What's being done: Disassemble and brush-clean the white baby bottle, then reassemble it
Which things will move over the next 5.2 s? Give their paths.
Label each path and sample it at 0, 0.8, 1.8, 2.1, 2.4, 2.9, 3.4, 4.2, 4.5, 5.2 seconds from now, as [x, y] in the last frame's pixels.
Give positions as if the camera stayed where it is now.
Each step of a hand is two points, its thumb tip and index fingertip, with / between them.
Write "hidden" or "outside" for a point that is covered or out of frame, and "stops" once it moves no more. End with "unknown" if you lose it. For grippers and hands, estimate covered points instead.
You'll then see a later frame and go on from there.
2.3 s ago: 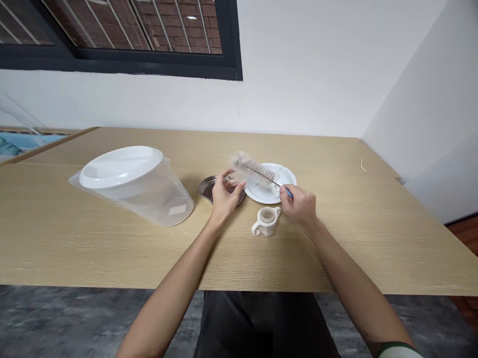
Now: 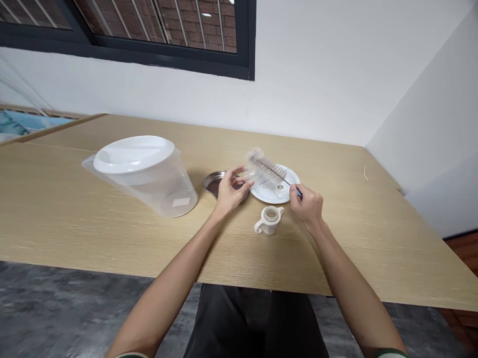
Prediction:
left hand: [254, 182]/[244, 168] [254, 181]/[241, 168] [261, 189]/[251, 179] [262, 190]/[252, 181] [261, 188]/[251, 179] [257, 184]/[246, 170] stops

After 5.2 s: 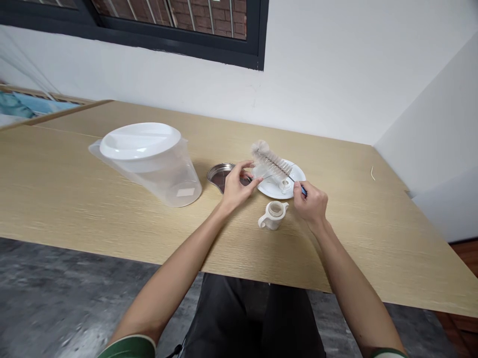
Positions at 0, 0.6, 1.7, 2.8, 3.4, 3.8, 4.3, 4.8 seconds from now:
clear plastic bottle cap: [255, 171] [254, 170] [257, 170] [258, 172] [253, 166] [248, 163] [246, 161] [244, 161]
left hand: [263, 179]/[253, 163] [262, 178]/[253, 162] [261, 178]/[250, 163] [262, 179]/[254, 162] [259, 175]/[250, 160] [255, 171]/[243, 158] [254, 170]/[242, 157] [249, 168]/[238, 152]

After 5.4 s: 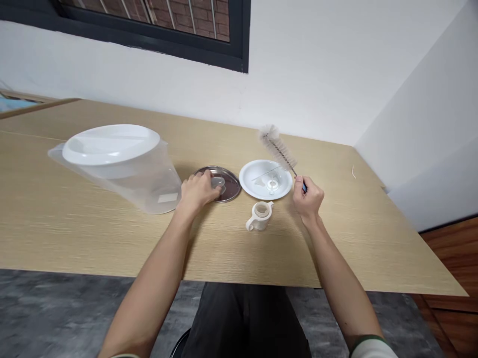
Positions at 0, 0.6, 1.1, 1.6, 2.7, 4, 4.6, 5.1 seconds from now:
bottle brush with blue handle: [283, 157] [304, 151] [306, 151] [303, 151] [276, 166] [271, 164] [261, 171] [267, 170]
clear plastic bottle cap: [217, 184] [221, 174] [221, 174] [221, 174] hidden hidden hidden hidden
white bottle collar ring: [273, 184] [273, 184] [273, 181] [270, 177] [236, 165] stops
left hand: [220, 187]/[211, 179] [261, 168]/[257, 179] [270, 189]/[273, 180] [266, 184]/[271, 175] [241, 170]/[228, 155] [241, 172]/[233, 156] [237, 168]/[231, 159] [236, 166]/[231, 160]
right hand: [299, 179]/[294, 185] [315, 175]/[306, 179] [316, 174]/[306, 179] [313, 174]/[305, 179] [292, 181]/[290, 186] [288, 182]/[285, 186] [282, 186]/[281, 193] [286, 184]/[285, 193]

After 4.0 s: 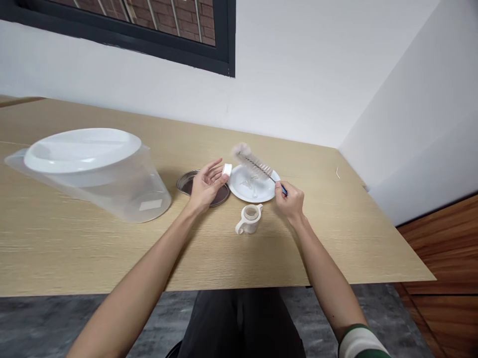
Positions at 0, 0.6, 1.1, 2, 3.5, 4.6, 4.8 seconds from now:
bottle brush with blue handle: [259, 168] [250, 175] [256, 173] [260, 168] [255, 172] stops
white bottle collar ring: [227, 170] [223, 169] [223, 170] [220, 167] [234, 177] [222, 168] [222, 169]
left hand: [229, 176]/[221, 160] [225, 172]/[219, 164] [224, 171]/[219, 164] [219, 166]/[214, 166] [237, 181]/[230, 173] [227, 174]/[219, 164] [227, 176]/[220, 163]

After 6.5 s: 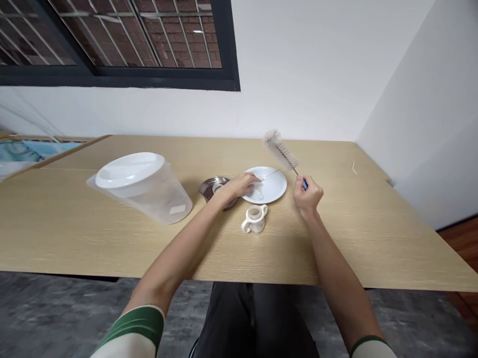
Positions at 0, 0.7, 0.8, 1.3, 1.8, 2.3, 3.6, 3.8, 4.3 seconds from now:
bottle brush with blue handle: [286, 158] [283, 156] [280, 157] [259, 175] [260, 174] [256, 172] [251, 180] [256, 175] [247, 185]
clear silicone nipple: [256, 184] [255, 186] [252, 184] [233, 182] [224, 177] [214, 175] [219, 180] [221, 181] [213, 182]
left hand: [254, 187]/[262, 184] [252, 186]/[256, 182] [252, 185]/[253, 180] [242, 186]/[231, 178] [231, 181]/[221, 176] [221, 175]/[209, 174] [230, 184]/[219, 176] [231, 184]/[219, 176] [226, 183]/[216, 175]
right hand: [300, 178]/[297, 183] [300, 177]/[296, 181] [297, 178]/[294, 183] [279, 188]/[278, 191] [280, 186]/[280, 190] [281, 187]/[279, 191] [274, 190]/[274, 195] [278, 187]/[278, 194] [270, 194]/[269, 196]

